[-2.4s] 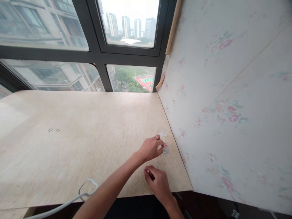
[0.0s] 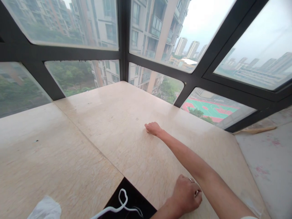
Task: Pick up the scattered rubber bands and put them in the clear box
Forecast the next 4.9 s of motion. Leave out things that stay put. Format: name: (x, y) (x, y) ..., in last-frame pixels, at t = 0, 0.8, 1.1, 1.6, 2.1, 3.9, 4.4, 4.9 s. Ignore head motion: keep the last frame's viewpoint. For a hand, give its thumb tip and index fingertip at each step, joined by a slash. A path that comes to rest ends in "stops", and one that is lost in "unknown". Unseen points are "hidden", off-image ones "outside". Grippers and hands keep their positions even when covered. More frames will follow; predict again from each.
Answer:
small rubber band: (146, 127) (180, 146) (204, 170) outside hidden hidden hidden hidden
small rubber band: (137, 119) (137, 119) (137, 119) (137, 119) (137, 119) (138, 119) (140, 125) (173, 136)
left hand: (199, 195)/(199, 196) (196, 190)/(195, 195) (196, 188)/(197, 194) (202, 190)/(201, 191) (203, 191)/(202, 191) (137, 119)/(137, 117) (140, 126)/(140, 124) (176, 137)/(171, 132)
right hand: (145, 130)/(145, 127) (181, 147)/(180, 148) (205, 168)/(202, 169) outside outside unknown

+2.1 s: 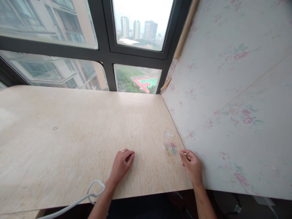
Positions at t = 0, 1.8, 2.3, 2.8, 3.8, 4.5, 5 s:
small rubber band: (55, 128) (56, 130) (58, 136) (91, 127) hidden hidden hidden
left hand: (133, 154)/(135, 155) (52, 132)/(54, 129) (56, 138)/(57, 135) (91, 128)/(89, 125) (174, 147)/(177, 147) (149, 143)/(150, 143) (147, 145)/(149, 143)

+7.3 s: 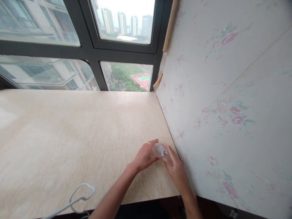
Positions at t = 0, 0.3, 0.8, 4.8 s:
right hand: (165, 157)/(167, 144) (164, 157)/(166, 146) (165, 158)/(163, 151) (149, 155)/(148, 150)

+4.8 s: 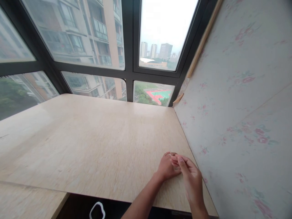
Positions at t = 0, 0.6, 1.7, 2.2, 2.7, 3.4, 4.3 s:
clear plastic box: hidden (178, 163) (178, 162) (178, 163) (181, 161) (164, 152) (138, 147)
clear plastic lid: hidden (179, 161) (179, 159) (178, 160) (182, 159) (164, 148) (138, 146)
bunch of colorful rubber bands: hidden hidden hidden hidden (181, 163) hidden (138, 148)
right hand: (181, 158)/(176, 156) (181, 160)/(180, 153) (182, 159)/(182, 152) (181, 159)/(182, 152) (193, 159)/(191, 156) (195, 160)/(189, 159) (166, 152)/(165, 150)

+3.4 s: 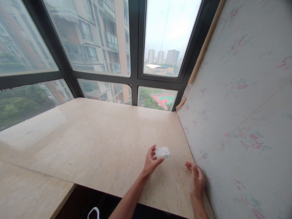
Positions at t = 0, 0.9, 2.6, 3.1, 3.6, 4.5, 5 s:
clear plastic box: (162, 154) (138, 148) (138, 146) (138, 145) (137, 145) (123, 147) (100, 144)
clear plastic lid: (162, 151) (138, 146) (139, 143) (140, 143) (141, 139) (144, 136) (144, 137)
bunch of colorful rubber bands: hidden (138, 149) hidden hidden (137, 146) (123, 148) (99, 145)
left hand: (163, 158)/(156, 146) (133, 143)/(136, 140) (137, 144)/(137, 139) (136, 144)/(138, 138) (132, 142)/(137, 137) (123, 144)/(124, 140) (99, 141)/(100, 137)
right hand: (194, 164)/(188, 163) (164, 154)/(163, 152) (139, 146)/(143, 146) (140, 147)/(141, 147) (141, 142)/(140, 144) (142, 140)/(143, 135) (142, 141)/(142, 135)

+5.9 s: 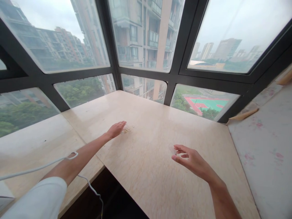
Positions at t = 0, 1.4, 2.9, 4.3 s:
clear plastic box: hidden (110, 123) (195, 180) (201, 190)
clear plastic lid: (176, 151) (174, 153) (243, 213) (242, 187)
left hand: (124, 128)/(127, 124) (113, 120)/(111, 118) (197, 173)/(196, 176) (208, 201)/(198, 177)
right hand: (174, 156)/(172, 148) (173, 158)/(172, 149) (258, 218)/(236, 199) (253, 204)/(231, 194)

